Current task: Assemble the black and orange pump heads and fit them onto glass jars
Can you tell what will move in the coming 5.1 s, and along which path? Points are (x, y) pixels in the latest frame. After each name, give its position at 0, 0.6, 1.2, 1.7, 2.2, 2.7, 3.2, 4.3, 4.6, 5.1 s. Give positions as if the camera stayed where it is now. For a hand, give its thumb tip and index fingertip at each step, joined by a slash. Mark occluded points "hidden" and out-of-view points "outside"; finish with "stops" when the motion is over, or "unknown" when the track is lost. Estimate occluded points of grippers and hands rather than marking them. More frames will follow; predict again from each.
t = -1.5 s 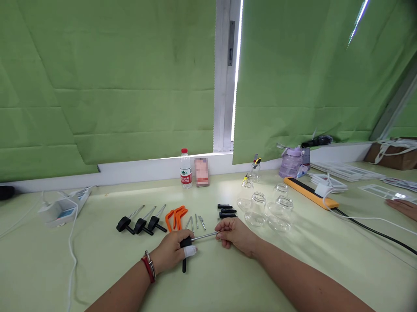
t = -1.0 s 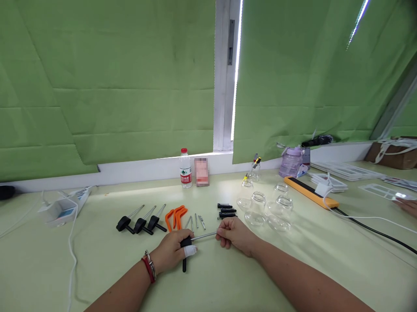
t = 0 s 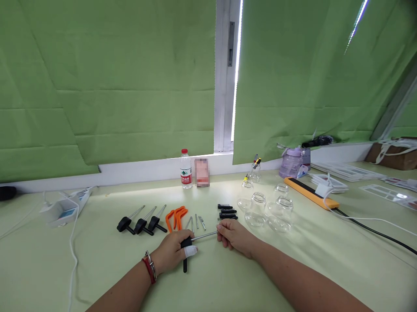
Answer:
right hand: (216, 226)/(220, 238) (209, 254)/(206, 254) (215, 246)/(212, 257) (222, 244)/(220, 239) (223, 237)/(221, 239) (222, 237)/(221, 234) (220, 236)/(220, 233) (220, 234)/(221, 234) (220, 234)/(220, 233) (219, 232)/(219, 231)

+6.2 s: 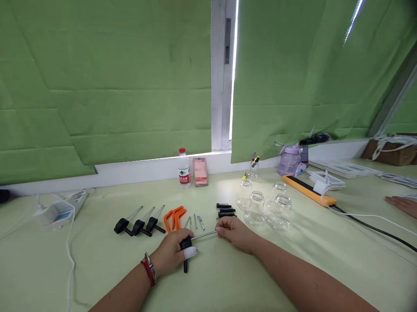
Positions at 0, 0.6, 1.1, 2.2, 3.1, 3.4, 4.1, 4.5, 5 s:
left hand: (196, 250)/(195, 242) (194, 248)/(196, 242) (193, 248)/(194, 236) (193, 243)/(197, 234) stops

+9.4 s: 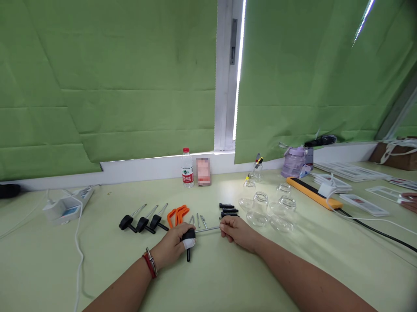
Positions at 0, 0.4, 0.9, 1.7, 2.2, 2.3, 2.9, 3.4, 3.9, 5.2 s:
black pump head with metal shaft: (189, 236) (135, 205) (133, 214) (139, 215) stops
black plastic tube piece: hidden hidden hidden (230, 219) (229, 222) (228, 223) (208, 248) (200, 246) (202, 247) (202, 243)
left hand: (194, 239)/(198, 234) (143, 202)/(137, 201) (137, 214)/(134, 212) (137, 213)/(134, 214) (147, 208)/(146, 205) (159, 212)/(159, 207) (207, 253)/(209, 241) (204, 248)/(205, 249) (208, 255)/(206, 255) (207, 250)/(204, 252)
right hand: (220, 226)/(224, 233) (220, 223)/(223, 232) (220, 224)/(223, 232) (235, 221)/(229, 219) (236, 224)/(229, 223) (236, 225)/(228, 224) (216, 251)/(211, 249) (223, 230)/(217, 229) (227, 220)/(221, 221) (225, 225)/(216, 224)

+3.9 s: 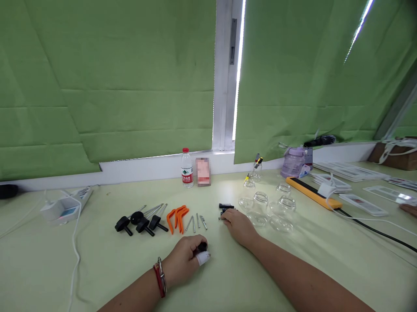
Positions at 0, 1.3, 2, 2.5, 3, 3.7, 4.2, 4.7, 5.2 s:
left hand: (208, 255)/(206, 255) (207, 250)/(204, 253) (206, 252)/(206, 250) (205, 252)/(206, 249) stops
right hand: (227, 220)/(221, 221) (225, 225)/(215, 224) (229, 226)/(225, 224) (227, 226)/(224, 224) (226, 225)/(224, 223) (226, 225)/(224, 222) (228, 223)/(224, 220) (231, 224)/(230, 220) (227, 226)/(224, 228)

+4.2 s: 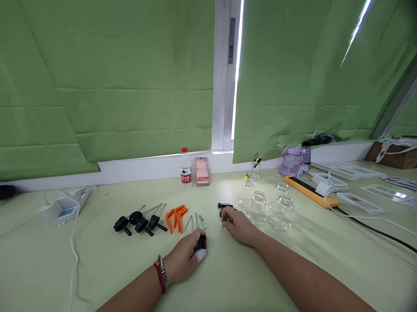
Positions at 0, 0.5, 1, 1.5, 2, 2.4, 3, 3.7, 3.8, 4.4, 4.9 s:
small metal nut: hidden (229, 221) (231, 224) (230, 225) hidden hidden hidden (225, 224) (224, 225) (208, 232) (214, 238)
right hand: (226, 223)/(223, 220) (230, 224)/(228, 220) (225, 225)/(223, 228) (226, 225)/(224, 230) (221, 225)/(219, 231) (210, 232)/(206, 238) (210, 234)/(206, 241) (228, 226)/(224, 223) (229, 226)/(222, 223) (212, 230)/(208, 227) (209, 234)/(206, 231)

